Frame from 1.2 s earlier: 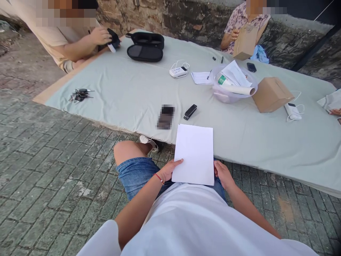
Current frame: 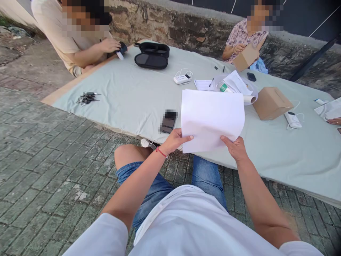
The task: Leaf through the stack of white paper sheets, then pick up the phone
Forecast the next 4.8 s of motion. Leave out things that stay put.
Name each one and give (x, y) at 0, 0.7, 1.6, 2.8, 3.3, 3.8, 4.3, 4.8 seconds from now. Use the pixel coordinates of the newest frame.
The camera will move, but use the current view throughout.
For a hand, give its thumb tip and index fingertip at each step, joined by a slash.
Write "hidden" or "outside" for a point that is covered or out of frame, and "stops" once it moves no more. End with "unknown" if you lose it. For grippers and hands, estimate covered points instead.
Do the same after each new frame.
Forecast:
stack of white paper sheets: (212, 119) (227, 130) (227, 133) (207, 166) (206, 166) (207, 167) (208, 166) (205, 164)
left hand: (193, 138)/(194, 134) (203, 135)/(204, 130) (207, 136)/(205, 137) (197, 158)/(198, 157) (198, 155)/(199, 157) (193, 150)/(198, 155) stops
right hand: (221, 138)/(220, 133) (222, 136)/(223, 129) (224, 138)/(225, 131) (211, 135)/(208, 132) (199, 137)/(195, 135) (199, 136)/(196, 133) (198, 137)/(194, 134) (208, 138)/(204, 136)

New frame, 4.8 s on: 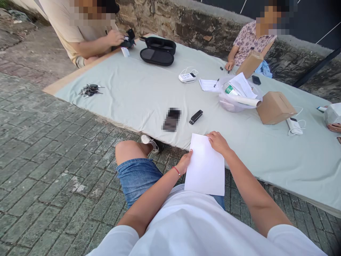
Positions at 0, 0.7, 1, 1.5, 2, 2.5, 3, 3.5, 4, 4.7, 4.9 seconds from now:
stack of white paper sheets: (206, 164) (205, 164) (205, 164) (206, 164) (206, 162) (204, 161) (203, 162) (205, 159) (209, 153) (206, 154) (207, 155)
left hand: (193, 149)/(197, 155) (196, 151)/(197, 156) (195, 150)/(197, 157) (198, 152)/(200, 157) (195, 142)/(199, 142) (198, 137)/(200, 140) (200, 137)/(203, 141) (196, 136)/(199, 139) (197, 131)/(200, 133) (197, 135)/(198, 130) (197, 135)/(197, 132)
right hand: (210, 138)/(206, 136) (219, 142)/(215, 138) (219, 142)/(216, 138) (214, 139)/(211, 135) (201, 135)/(203, 139) (203, 133)/(199, 134) (200, 136)/(197, 134) (223, 129)/(224, 122) (221, 147)/(218, 145) (217, 146)/(214, 147) (217, 147)/(214, 147)

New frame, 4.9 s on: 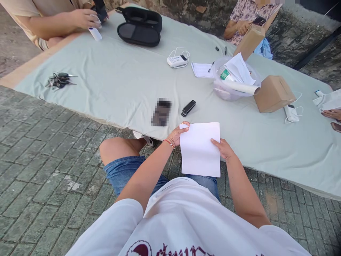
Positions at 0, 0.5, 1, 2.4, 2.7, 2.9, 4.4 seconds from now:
stack of white paper sheets: (200, 149) (201, 150) (200, 149) (204, 136) (204, 136) (205, 135) (207, 146)
left hand: (189, 129)/(190, 126) (189, 130)/(192, 125) (189, 130)/(191, 123) (193, 132)/(196, 127) (193, 135)/(197, 129) (192, 130)/(195, 125) (188, 134)/(189, 133)
right hand: (211, 140)/(208, 141) (210, 141)/(207, 141) (210, 138)/(208, 139) (217, 126)/(214, 125) (213, 127)/(213, 125) (213, 127)/(213, 125) (224, 152)/(218, 149)

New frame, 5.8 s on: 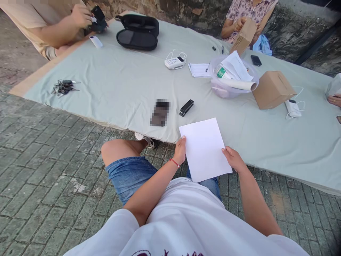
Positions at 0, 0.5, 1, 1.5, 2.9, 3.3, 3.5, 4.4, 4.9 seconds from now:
stack of white paper sheets: (206, 149) (204, 150) (205, 152) (204, 152) (206, 149) (206, 150) (206, 150) (202, 147) (199, 150)
left hand: (185, 135)/(190, 137) (187, 136)/(191, 135) (186, 137)/(190, 136) (187, 137)/(191, 137) (183, 129)/(188, 131) (181, 128)/(185, 134) (182, 126)/(179, 133) (180, 126)/(177, 130) (182, 145)/(185, 145)
right hand: (223, 148)/(219, 149) (186, 125)/(182, 122) (189, 126)/(189, 129) (223, 123)/(219, 126) (221, 144)/(215, 146) (222, 146)/(215, 148) (222, 146)/(216, 149) (216, 144)/(210, 146) (212, 141)/(209, 145)

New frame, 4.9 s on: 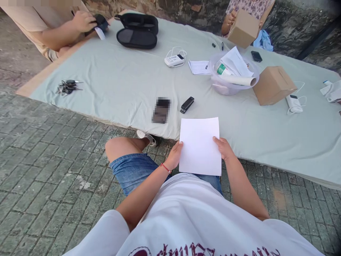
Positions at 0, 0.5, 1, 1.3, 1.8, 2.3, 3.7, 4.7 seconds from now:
stack of white paper sheets: (200, 146) (198, 146) (199, 146) (199, 146) (198, 146) (195, 136) (202, 140) (201, 141)
left hand: (183, 141)/(186, 142) (183, 143)/(184, 148) (183, 143)/(184, 147) (184, 144)/(183, 150) (182, 142)/(182, 147) (180, 136)/(180, 141) (182, 127)/(183, 131) (182, 129)/(184, 128)
right hand: (213, 137)/(210, 141) (214, 139)/(210, 140) (214, 139)/(210, 142) (213, 139)/(209, 142) (211, 139)/(208, 140) (207, 129)/(205, 130) (220, 140)/(216, 142) (219, 139)/(214, 139)

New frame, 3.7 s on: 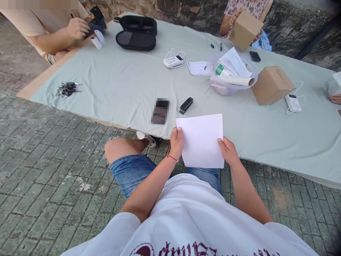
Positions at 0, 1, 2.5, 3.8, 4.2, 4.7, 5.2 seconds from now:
stack of white paper sheets: (201, 141) (201, 141) (196, 133) (212, 148) (212, 149) (212, 151) (212, 152)
left hand: (181, 127)/(182, 132) (182, 130)/(184, 128) (179, 120)/(178, 123) (196, 134)/(193, 142) (196, 134)/(191, 143) (196, 136)/(192, 145) (193, 143)/(187, 151)
right hand: (219, 140)/(215, 142) (218, 139)/(214, 139) (208, 130)/(205, 132) (202, 124)/(200, 126) (202, 125)/(204, 131) (202, 125)/(204, 132) (201, 123)/(201, 127)

